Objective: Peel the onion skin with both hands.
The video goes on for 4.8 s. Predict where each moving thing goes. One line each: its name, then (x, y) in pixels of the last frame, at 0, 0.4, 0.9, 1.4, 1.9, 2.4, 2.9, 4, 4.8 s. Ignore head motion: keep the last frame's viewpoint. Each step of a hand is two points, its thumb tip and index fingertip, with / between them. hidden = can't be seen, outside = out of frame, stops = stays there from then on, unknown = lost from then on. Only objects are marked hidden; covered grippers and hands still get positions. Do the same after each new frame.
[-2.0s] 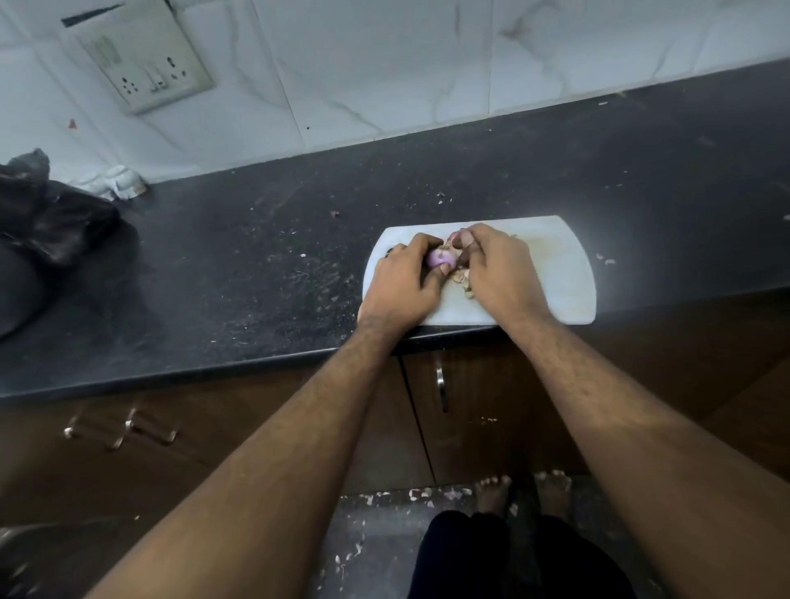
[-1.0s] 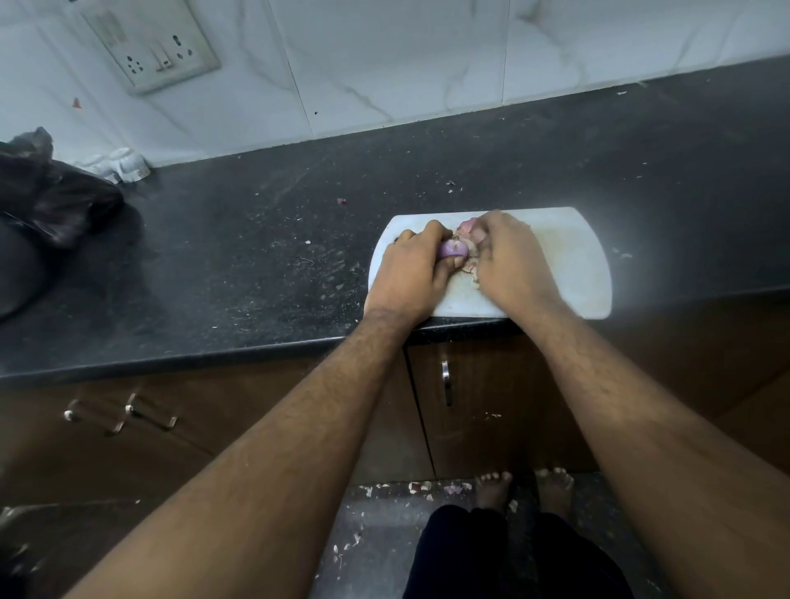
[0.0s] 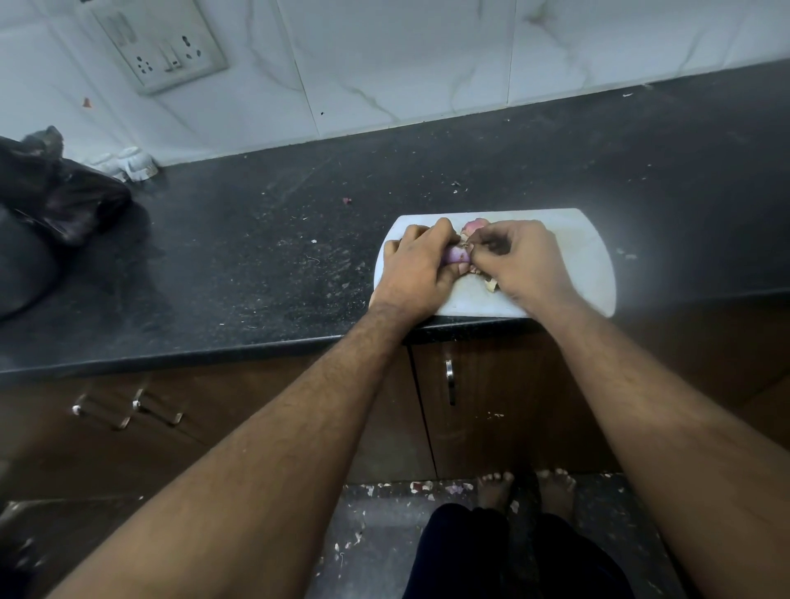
left hand: (464, 261)/(452, 247) (460, 256)/(445, 243) (458, 251)/(454, 234) (458, 258)/(444, 248) (454, 257)/(448, 238) (454, 256)/(456, 231) (458, 247)/(453, 240) (453, 259)/(444, 218) (470, 259)/(453, 245)
right hand: (472, 251)/(467, 245) (478, 251)/(479, 247) (470, 228)/(472, 246) (501, 234)/(482, 227) (467, 236)/(469, 246) (480, 234)/(471, 234) (474, 239)/(469, 236) (474, 240)/(464, 227) (471, 240)/(468, 239)

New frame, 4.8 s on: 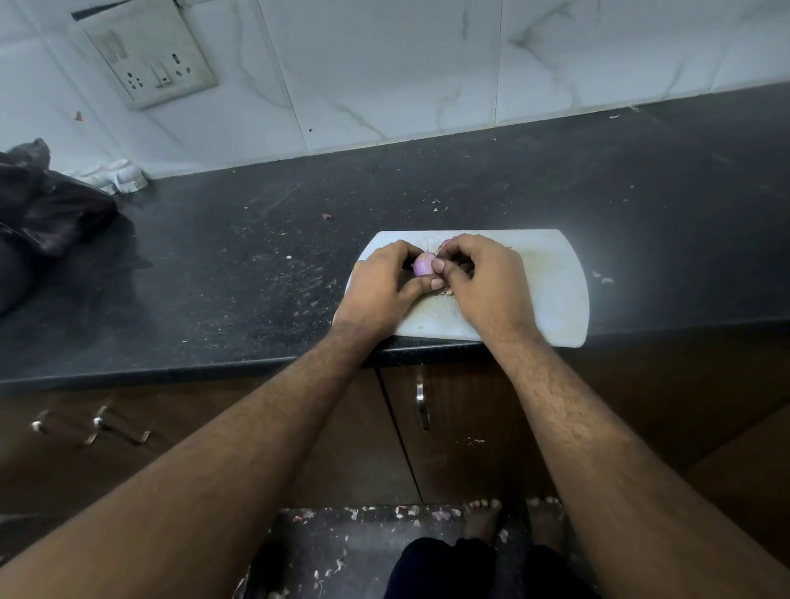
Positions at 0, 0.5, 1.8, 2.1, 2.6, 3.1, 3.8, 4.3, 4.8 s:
left hand: (440, 279)/(425, 264) (441, 279)/(425, 266) (436, 275)/(413, 259) (438, 277)/(435, 255) (432, 271)/(421, 261) (427, 272)/(419, 261) (407, 259)/(405, 265) (408, 267)/(414, 251) (436, 275)/(420, 254)
right hand: (441, 260)/(438, 258) (481, 245)/(467, 242) (444, 247)/(440, 251) (449, 249)/(445, 245) (456, 249)/(443, 247) (457, 260)/(445, 248) (426, 261)/(428, 248) (431, 264)/(431, 250) (463, 257)/(440, 253)

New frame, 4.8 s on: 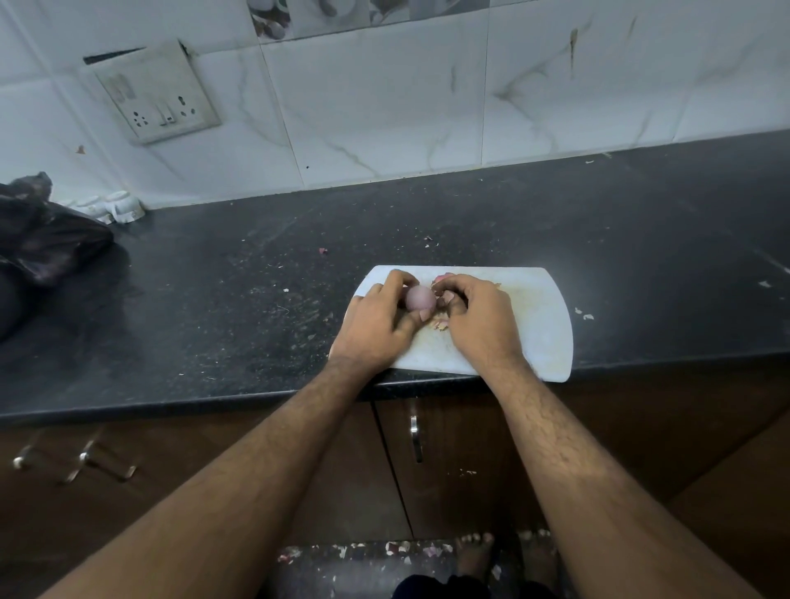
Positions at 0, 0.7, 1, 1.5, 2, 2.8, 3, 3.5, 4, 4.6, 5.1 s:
left hand: (429, 311)/(414, 290) (428, 316)/(418, 291) (429, 316)/(421, 294) (433, 315)/(418, 299) (437, 315)/(416, 301) (430, 309)/(411, 304) (417, 298)/(406, 308) (400, 288)/(398, 300) (407, 292)/(406, 303) (394, 288)/(397, 303) (399, 295)/(407, 302)
right hand: (454, 294)/(433, 289) (445, 290)/(439, 286) (454, 286)/(439, 287) (422, 293)/(430, 298) (446, 295)/(439, 288) (434, 289)/(427, 293) stops

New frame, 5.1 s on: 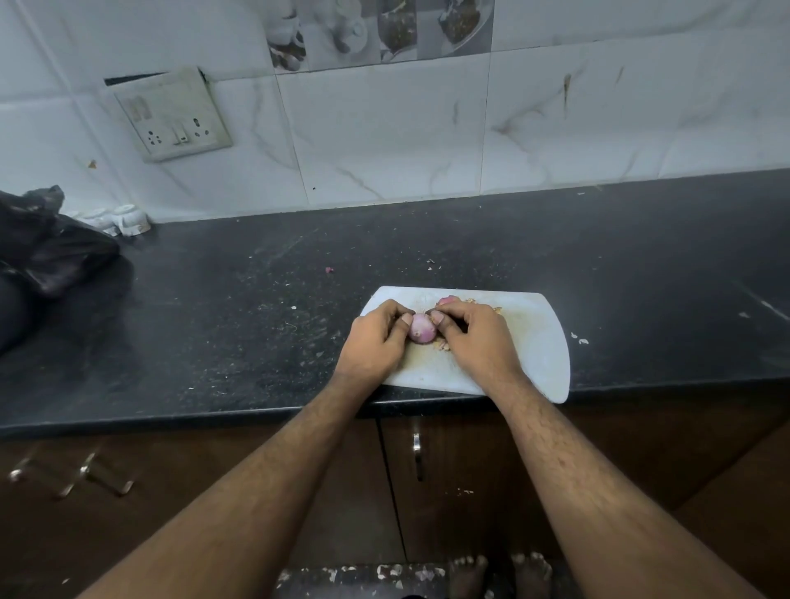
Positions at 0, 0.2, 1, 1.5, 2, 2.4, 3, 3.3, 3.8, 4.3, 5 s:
left hand: (406, 316)/(413, 323) (401, 315)/(411, 320) (439, 345)/(416, 330) (440, 340)/(419, 330) (427, 321)/(414, 326) (419, 322)/(415, 327) (421, 308)/(411, 323) (417, 301)/(412, 316) (423, 284)/(412, 320) (418, 308)/(417, 324) (414, 296)/(411, 323)
right hand: (436, 311)/(428, 310) (432, 315)/(426, 311) (423, 325)/(429, 318) (445, 321)/(437, 315) (432, 328)/(417, 304) (415, 341)/(418, 311) (428, 337)/(417, 324) (436, 332)/(418, 314) (430, 338)/(419, 317) (413, 342)/(419, 320) (415, 356)/(417, 335)

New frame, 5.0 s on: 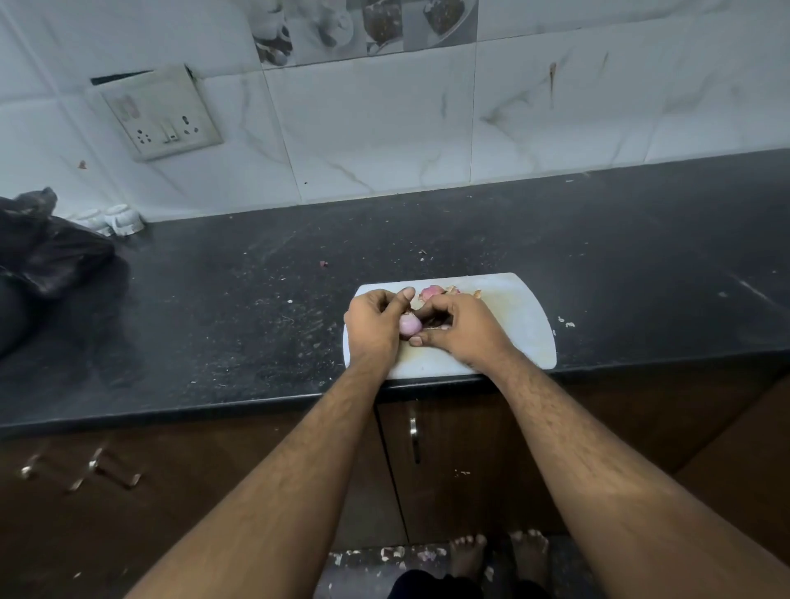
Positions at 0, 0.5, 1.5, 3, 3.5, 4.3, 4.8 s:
small red onion: (410, 325) (417, 319) (430, 315) (420, 316) (420, 316) (427, 312) (426, 311)
left hand: (406, 286)/(404, 313) (419, 305)/(417, 310) (428, 308)/(426, 309) (406, 296)/(407, 308) (394, 293)/(398, 305) (413, 297)/(411, 308) (413, 292)/(419, 316)
right hand: (409, 343)/(411, 323) (405, 336)/(407, 308) (417, 333)/(423, 302) (405, 336)/(409, 300) stops

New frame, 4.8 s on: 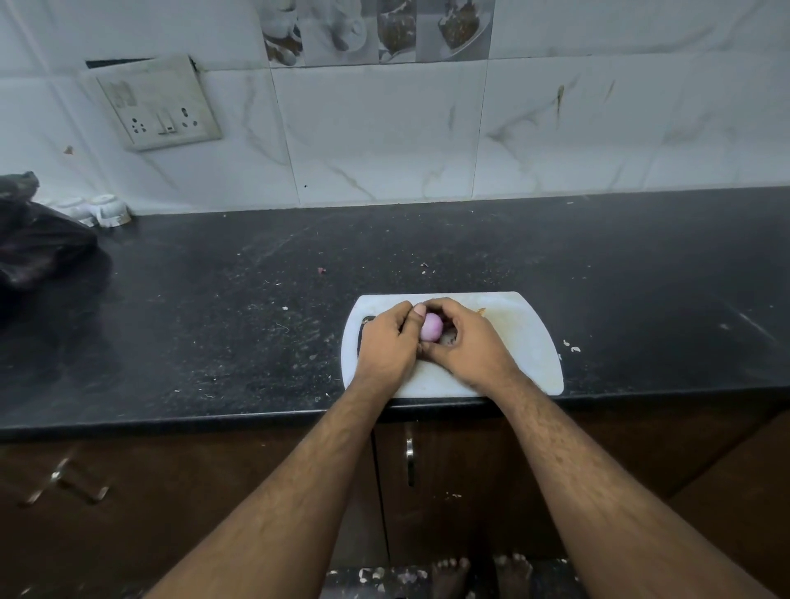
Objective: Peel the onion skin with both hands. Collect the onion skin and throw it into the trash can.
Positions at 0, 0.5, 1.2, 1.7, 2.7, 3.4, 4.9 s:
small red onion: (431, 327) (429, 329) (436, 331) (434, 329) (438, 328) (480, 299) (521, 297)
left hand: (418, 306)/(423, 332) (409, 308)/(413, 335) (417, 326)/(412, 344) (411, 331)/(411, 344) (440, 326)/(420, 326) (430, 326)/(422, 322) (399, 305)/(407, 309)
right hand: (413, 346)/(420, 314) (415, 341)/(415, 312) (415, 354)/(423, 313) (413, 348)/(418, 316) (427, 344)/(429, 316) (459, 303)/(479, 281) (472, 291)/(460, 293)

